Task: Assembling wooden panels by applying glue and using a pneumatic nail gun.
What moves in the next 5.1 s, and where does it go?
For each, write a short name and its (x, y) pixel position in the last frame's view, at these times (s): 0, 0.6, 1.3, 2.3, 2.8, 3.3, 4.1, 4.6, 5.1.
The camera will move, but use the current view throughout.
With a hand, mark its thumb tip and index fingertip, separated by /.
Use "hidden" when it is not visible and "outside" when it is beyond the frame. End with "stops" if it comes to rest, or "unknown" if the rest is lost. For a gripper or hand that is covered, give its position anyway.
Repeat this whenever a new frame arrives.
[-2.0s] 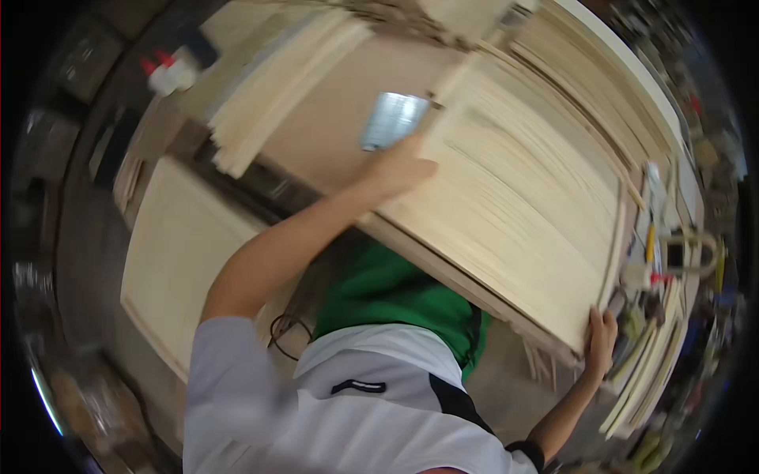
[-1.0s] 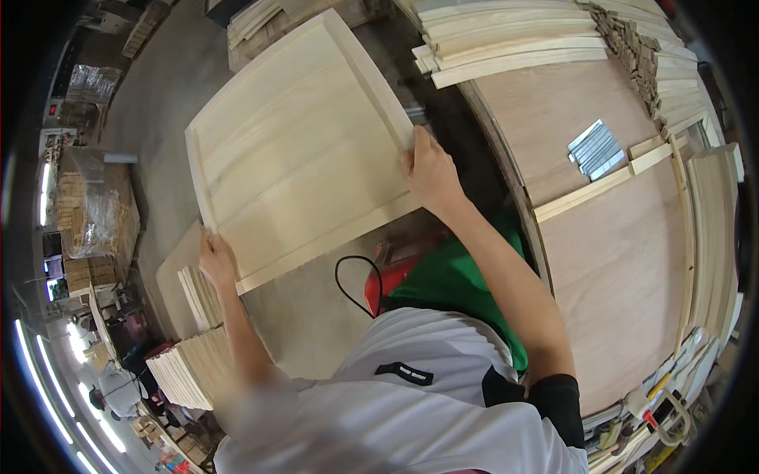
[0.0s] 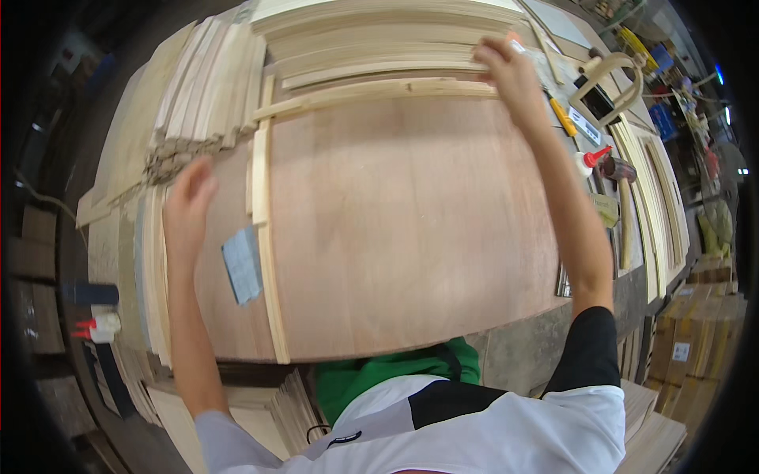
wide pale wooden board: hidden hidden hidden (379, 118) (378, 136) stops
wide pale wooden board: hidden hidden hidden (380, 123) (389, 210) (390, 197) stops
wide pale wooden board: (344, 22) outside (376, 29) (379, 125) (388, 216) (387, 225) (399, 290) stops
left hand: (209, 183)/(204, 164) (256, 16)/(248, 27) (195, 65)/(196, 66) (260, 150)/(255, 146) (274, 261)/(263, 248) (271, 274)/(258, 260) (333, 342)/(314, 315) (375, 353)/(359, 302) (378, 355)/(368, 302)
right hand: (478, 50)/(476, 45) (510, 5)/(515, 9) (554, 33)/(547, 28) (513, 123)/(515, 117) (539, 218)/(542, 208) (539, 225)/(541, 215) (539, 294)/(542, 283) (532, 233)/(535, 217) (527, 240)/(531, 221)

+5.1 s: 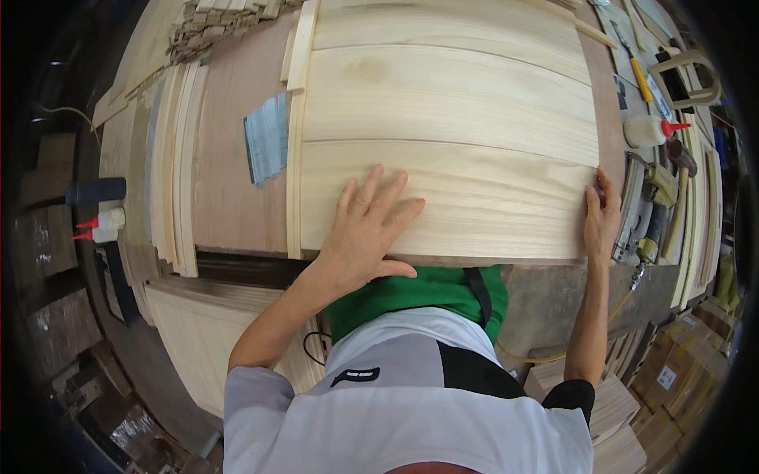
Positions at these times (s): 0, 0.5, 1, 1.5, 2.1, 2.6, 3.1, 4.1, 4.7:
white glue bottle with red nozzle: (646, 130) (646, 130) (646, 130) (658, 107) (444, 164) (395, 203) (409, 230) (483, 202) (475, 118)
left hand: (412, 267)/(415, 200) (403, 259)/(404, 204) (405, 265)/(411, 237) (453, 255)/(452, 210) (432, 183)/(432, 147) (371, 213)/(376, 179) (394, 240)/(396, 203) (468, 221)/(463, 172) (439, 230)/(435, 187)
right hand: (592, 189)/(599, 171) (587, 191)/(598, 172) (649, 138)/(654, 135) (660, 118)/(658, 102) (458, 200)/(466, 137) (598, 86)/(601, 83) (605, 123)/(612, 119) (542, 262)/(539, 175) (495, 143)/(493, 69)

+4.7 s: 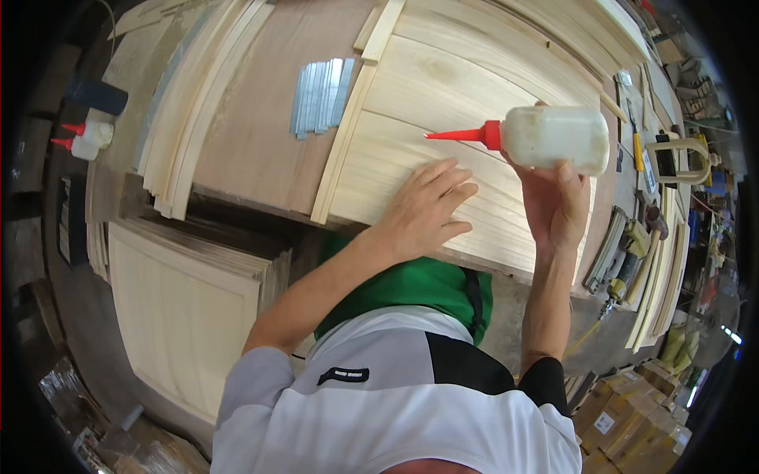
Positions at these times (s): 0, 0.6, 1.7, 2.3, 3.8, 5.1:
white glue bottle with red nozzle: (549, 139) (430, 136) (424, 136) (446, 65) outside (544, 9)
left hand: (463, 228)/(473, 189) (460, 226)/(456, 196) (462, 224)/(462, 195) (459, 225)/(465, 191) (450, 209)/(449, 156) unknown
right hand: (566, 160)/(560, 110) (431, 161)/(432, 114) (415, 159)/(426, 112) (442, 75)/(448, 49) outside (539, 4)/outside

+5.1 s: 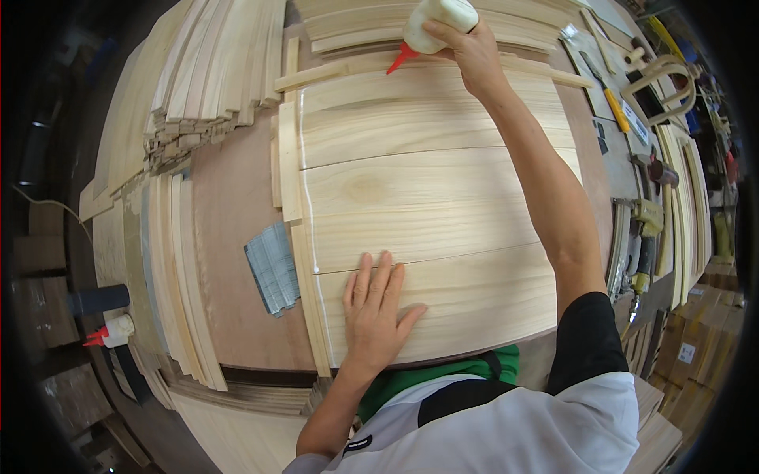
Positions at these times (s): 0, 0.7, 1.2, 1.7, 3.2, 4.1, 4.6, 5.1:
white glue bottle with red nozzle: (436, 21) (581, 60) (596, 88) (619, 146) (632, 299) (444, 340) (580, 316) (633, 306)
right hand: (427, 23)/(434, 3) (578, 58)/(587, 47) (602, 79)/(613, 72) (626, 140)/(634, 128) (639, 321)/(642, 294) (427, 365)/(448, 319) (573, 339)/(592, 311) (634, 321)/(646, 302)

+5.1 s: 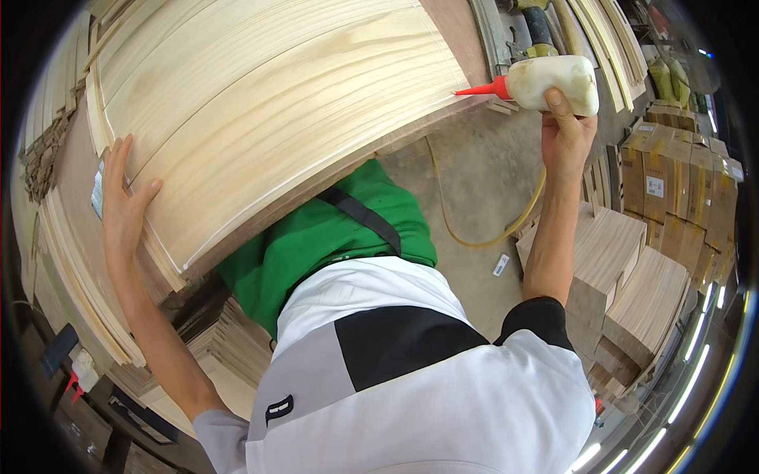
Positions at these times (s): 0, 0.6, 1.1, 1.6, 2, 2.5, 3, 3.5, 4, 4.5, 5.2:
white glue bottle with red nozzle: (548, 85) outside outside outside stops
narrow wooden strip: hidden hidden hidden hidden hidden hidden hidden hidden (137, 156) (159, 139) (169, 132)
left hand: (148, 183)/(129, 136) (133, 230)/(122, 212) (137, 298)/(127, 288) (97, 275)/(86, 276) (91, 252)/(81, 252) (47, 132)/(45, 124) (42, 126)/(39, 122) unknown
right hand: (555, 93)/(563, 70) outside outside outside (398, 22)/(393, 9) (427, 53)/(423, 37) (422, 62)/(416, 45) (359, 36)/(355, 21) (82, 105)/(104, 84) (110, 99)/(125, 71) (118, 90)/(128, 78)

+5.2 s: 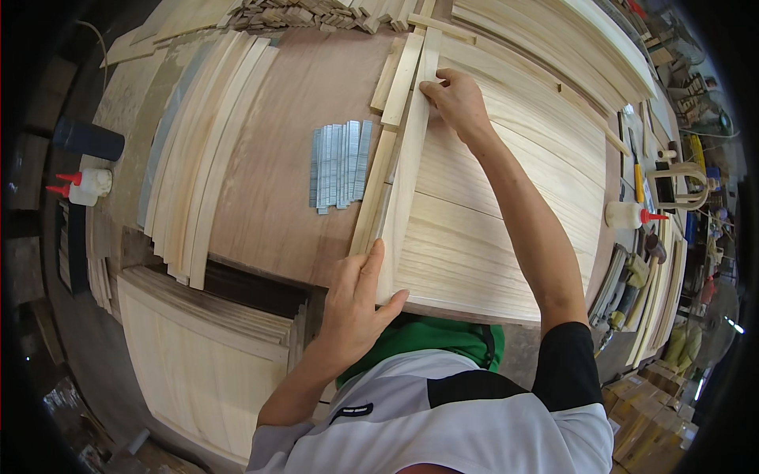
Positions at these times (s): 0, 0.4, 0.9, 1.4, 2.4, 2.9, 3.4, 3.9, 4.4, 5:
narrow wooden strip: (410, 160) (404, 150) (374, 156) (319, 141) (393, 160) (391, 166) (387, 164) (376, 160) (389, 167) (395, 164)
olive pneumatic nail gun: (629, 284) (629, 284) (629, 284) (620, 284) (594, 83) (492, 44) (502, 68) (583, 196) (571, 268) hidden
left hand: (399, 295)/(378, 243) (416, 223)/(404, 177) (430, 56)/(425, 38) (399, 48)/(393, 31) (430, 57)/(421, 39) (435, 59)/(416, 28) (443, 57)/(426, 24) (429, 65)/(421, 25) (357, 277)/(389, 242) (370, 273)/(392, 245)
right hand: (422, 85)/(427, 83) (423, 85)/(433, 90) (588, 226)/(588, 213) (620, 296)/(623, 300) (598, 92)/(597, 95) (482, 19)/(489, 31) (489, 18)/(489, 21) (586, 217)/(591, 213) (576, 289)/(578, 283) unknown

